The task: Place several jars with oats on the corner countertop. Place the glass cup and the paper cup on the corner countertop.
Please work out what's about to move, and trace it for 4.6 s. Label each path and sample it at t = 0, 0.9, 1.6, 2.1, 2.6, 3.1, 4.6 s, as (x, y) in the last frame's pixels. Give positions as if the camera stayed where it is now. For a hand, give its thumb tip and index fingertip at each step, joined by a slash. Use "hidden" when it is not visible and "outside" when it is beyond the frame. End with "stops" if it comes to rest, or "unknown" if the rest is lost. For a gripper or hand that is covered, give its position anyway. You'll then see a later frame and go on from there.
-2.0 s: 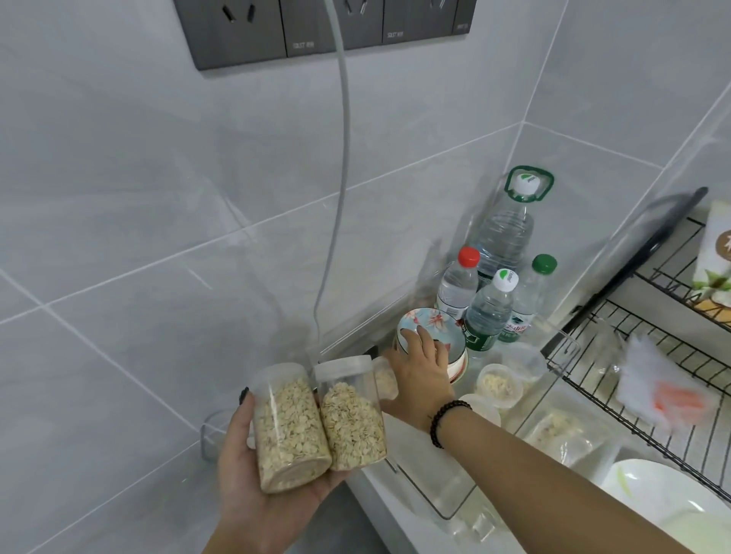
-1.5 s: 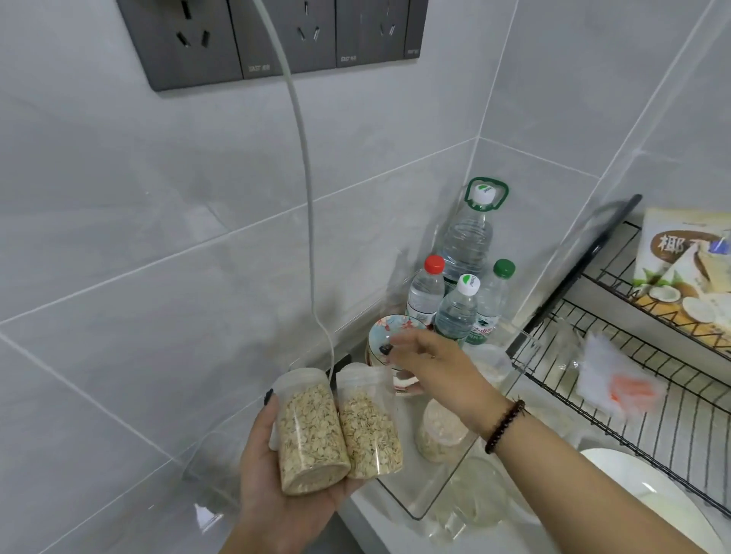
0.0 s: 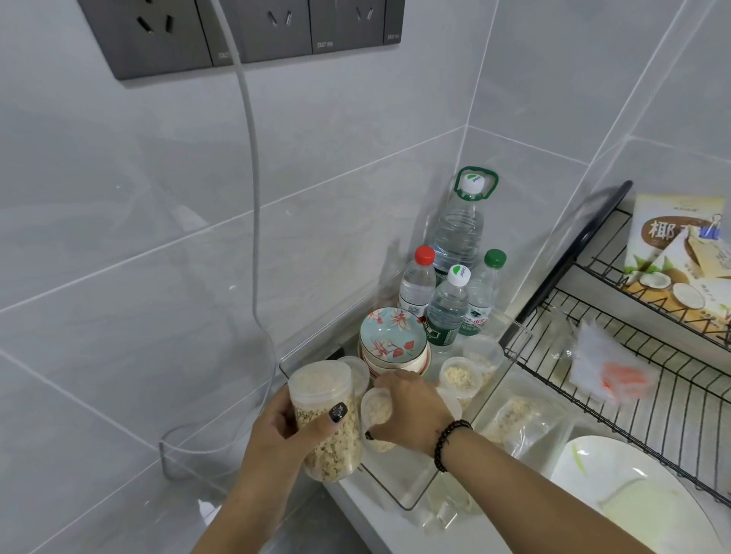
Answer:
clear lidded jar of oats: (326, 419) (411, 399) (414, 443) (402, 451) (405, 463) (405, 463) hidden
left hand: (347, 431)/(328, 381) (431, 450)/(410, 379) (338, 413)/(346, 383) (332, 412)/(339, 384) (353, 387)/(373, 355) (341, 395)/(370, 362) outside
right hand: (367, 429)/(375, 385) (395, 418)/(395, 371) (406, 457)/(415, 416) (402, 455)/(405, 418) (367, 417)/(393, 389) (355, 424)/(382, 389) unknown

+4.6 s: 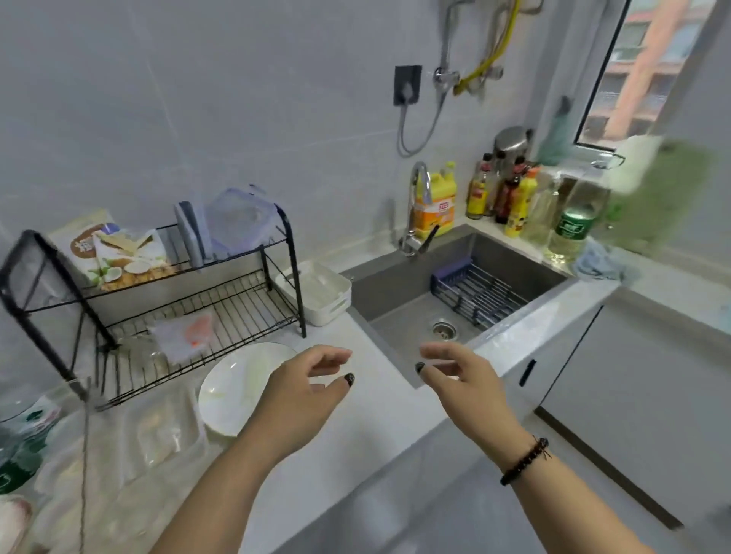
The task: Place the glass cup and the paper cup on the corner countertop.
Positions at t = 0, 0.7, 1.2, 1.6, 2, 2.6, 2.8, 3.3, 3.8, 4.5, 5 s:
left hand: (350, 375)/(355, 356) (716, 335)/outside outside outside outside outside outside outside outside outside outside
right hand: (418, 363)/(415, 346) outside outside outside outside outside outside outside outside outside outside

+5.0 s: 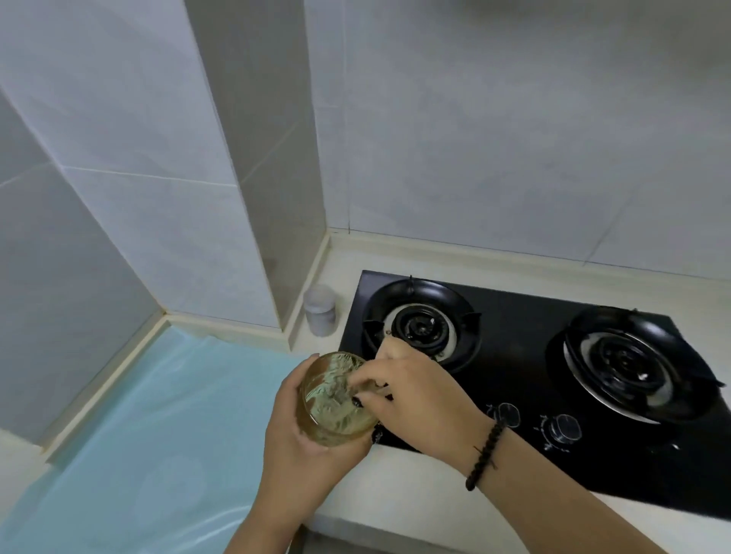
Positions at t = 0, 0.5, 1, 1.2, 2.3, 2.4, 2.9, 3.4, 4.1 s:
amber glass cup: (338, 397) (468, 403) (669, 465) outside outside outside outside hidden hidden
small clear plastic spoon: (362, 365) (496, 415) (717, 479) outside outside outside outside hidden hidden
left hand: (373, 438)/(330, 363) (519, 460)/(481, 370) outside/(685, 440) outside outside outside outside unknown
right hand: (354, 384)/(342, 370) (527, 393)/(517, 381) outside outside outside outside outside/(619, 492) outside unknown

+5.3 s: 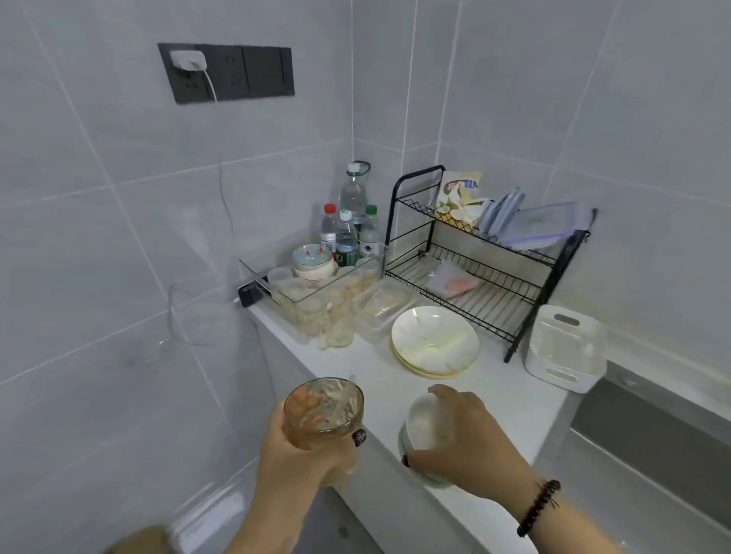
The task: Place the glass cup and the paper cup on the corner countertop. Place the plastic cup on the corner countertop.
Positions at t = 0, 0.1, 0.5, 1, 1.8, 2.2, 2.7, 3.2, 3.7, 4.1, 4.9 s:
amber glass cup: (323, 418) (314, 379) (289, 282) (259, 222) (261, 226) (270, 226) (338, 239) (366, 286) (361, 308) (359, 319) (351, 302)
small clear plastic spoon: (344, 396) (333, 362) (297, 281) (271, 219) (271, 227) (279, 229) hidden hidden hidden hidden hidden
white and green paper cup: (428, 432) (415, 401) (369, 290) (314, 238) (312, 260) (310, 253) stops
left hand: (357, 456)/(327, 397) (353, 413)/(316, 364) (318, 294)/(286, 273) (277, 235)/(261, 221) (272, 244)/(265, 225) (283, 245)/(275, 225) (351, 280)/(348, 246) (395, 299)/(380, 282) (341, 331)/(334, 302) (334, 321)/(335, 291) (355, 293)/(366, 278)
right hand: (403, 452)/(425, 380) (390, 413)/(410, 353) (345, 290)/(357, 258) (291, 234)/(309, 213) (290, 254)/(312, 235) (304, 242)/(314, 233) (328, 244)/(351, 227) (357, 299)/(371, 268) (346, 320)/(375, 289) (344, 333)/(370, 300) (383, 307)/(406, 294)

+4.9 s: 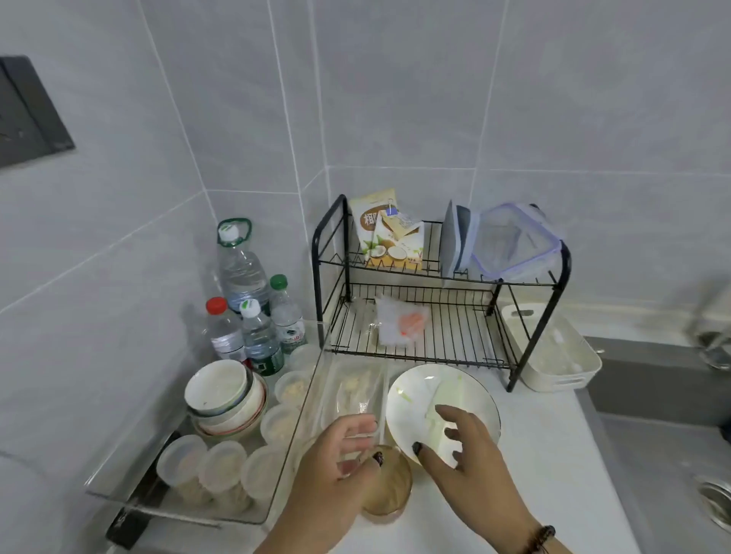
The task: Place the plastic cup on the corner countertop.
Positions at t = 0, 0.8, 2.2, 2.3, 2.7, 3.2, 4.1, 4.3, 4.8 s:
left hand: (380, 460)/(381, 423) outside unknown
right hand: (417, 447)/(432, 405) outside unknown

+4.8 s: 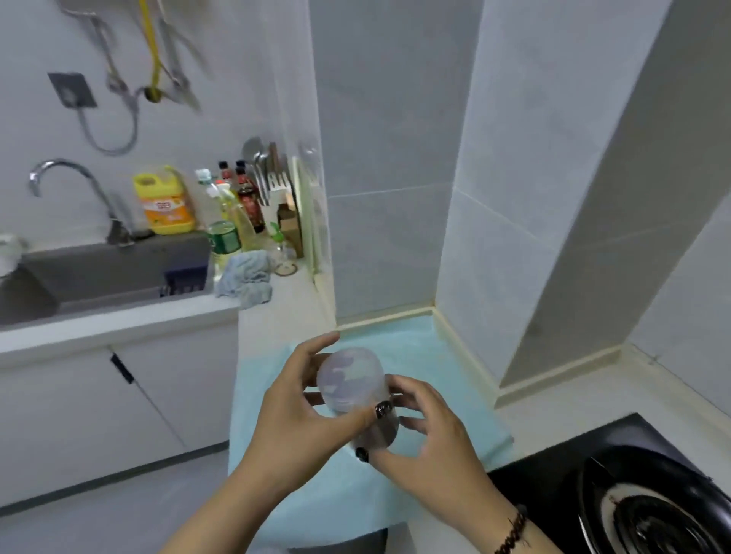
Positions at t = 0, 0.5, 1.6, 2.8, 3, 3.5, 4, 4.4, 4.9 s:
frosted grey plastic cup: (358, 396) (30, 386) outside outside outside outside outside stops
left hand: (379, 414)/(346, 340) outside outside outside outside outside outside outside outside
right hand: (360, 448)/(379, 382) (0, 441)/(38, 373) outside outside outside outside outside outside outside

